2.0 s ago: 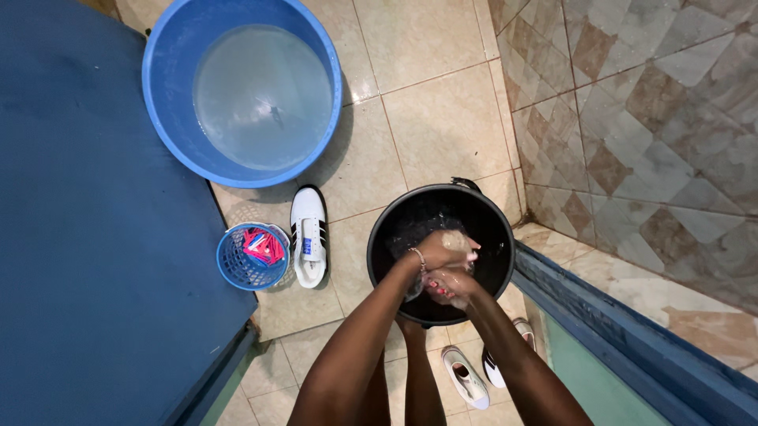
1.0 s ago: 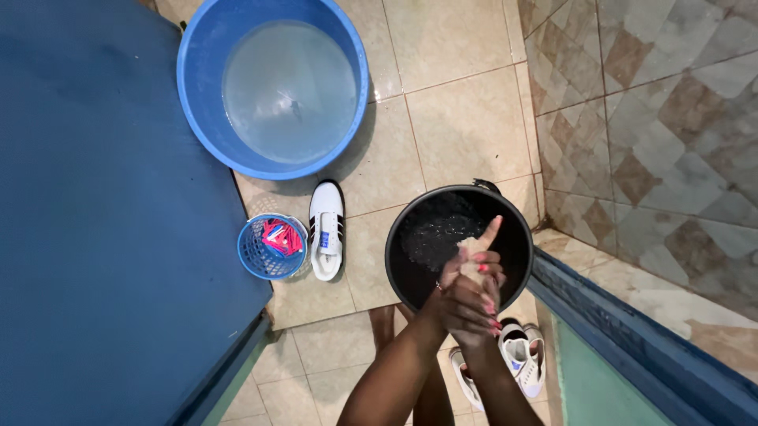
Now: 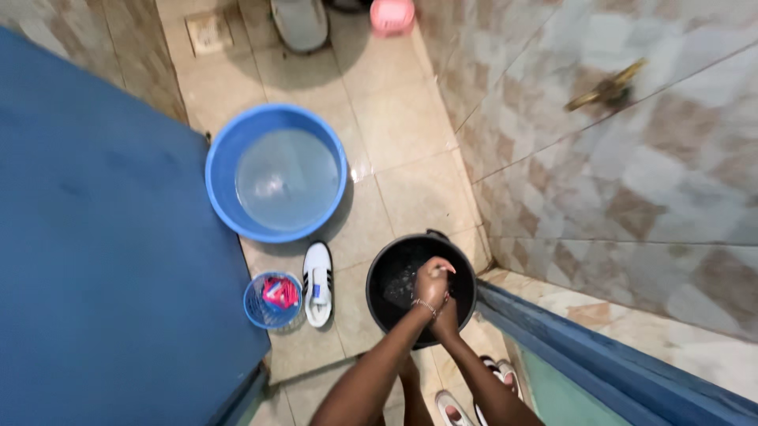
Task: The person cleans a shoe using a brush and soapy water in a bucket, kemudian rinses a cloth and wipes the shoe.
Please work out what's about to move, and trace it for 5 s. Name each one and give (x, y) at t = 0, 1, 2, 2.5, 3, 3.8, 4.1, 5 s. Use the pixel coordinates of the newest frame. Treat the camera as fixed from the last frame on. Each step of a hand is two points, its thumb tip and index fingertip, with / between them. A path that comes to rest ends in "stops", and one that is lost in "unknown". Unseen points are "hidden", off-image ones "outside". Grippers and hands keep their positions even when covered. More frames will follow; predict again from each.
beige cloth: (442, 284) (576, 414) outside outside outside outside outside outside
left hand: (446, 270)/(454, 273) (646, 416)/(672, 413) outside outside (522, 412)/outside (555, 402)/(557, 404) (533, 384)/(530, 425) outside
right hand: (424, 298)/(426, 294) (539, 386)/(539, 404) outside outside outside outside outside outside

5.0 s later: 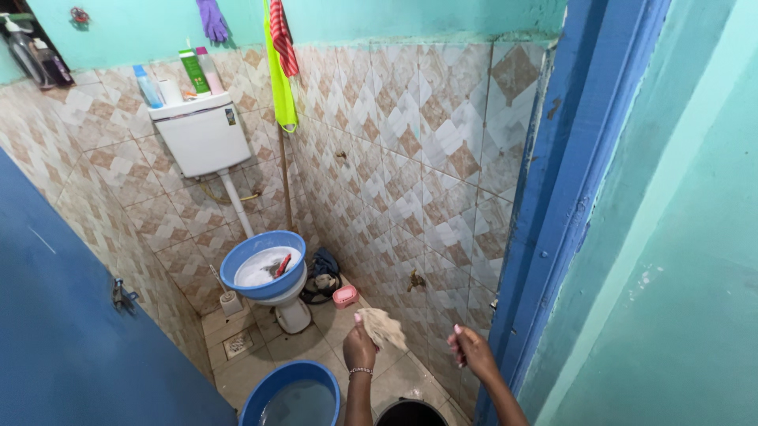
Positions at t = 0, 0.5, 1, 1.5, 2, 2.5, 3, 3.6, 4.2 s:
beige cloth: (383, 328) (416, 343) (421, 330) (395, 304) (409, 324) (403, 354) (414, 362) (418, 314) (404, 378)
left hand: (366, 316)/(380, 338) (397, 316)/(402, 342) (390, 318)/(394, 319) (371, 289)/(382, 284) (378, 298)/(391, 296) (354, 306)/(355, 307) (356, 315)/(363, 320) (325, 321)/(329, 316) (331, 333)/(332, 333)
right hand: (455, 323)/(445, 339) (432, 339)/(424, 355) (451, 337)/(442, 349) (458, 343)/(453, 359) (432, 349)/(438, 349) (429, 355)/(433, 357) (446, 342)/(453, 347) (449, 345)/(451, 349) (442, 355)/(444, 356)

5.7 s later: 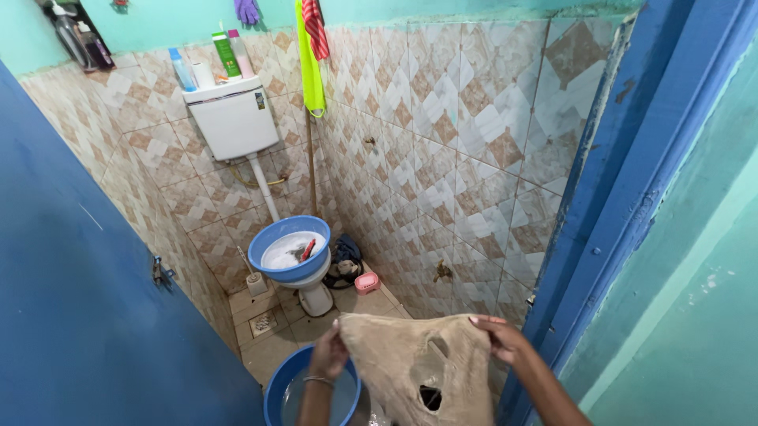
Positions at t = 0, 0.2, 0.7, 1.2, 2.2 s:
beige cloth: (415, 364) (425, 367) (420, 360) (433, 369) (418, 359)
left hand: (340, 323)/(350, 321) (396, 323)/(404, 325) (415, 324)/(421, 322) (414, 326)/(428, 331) (389, 336)/(389, 344)
right hand: (474, 321)/(472, 321) (449, 316)/(446, 314) (438, 330)/(439, 311) (433, 335)/(434, 325) (437, 363)/(448, 354)

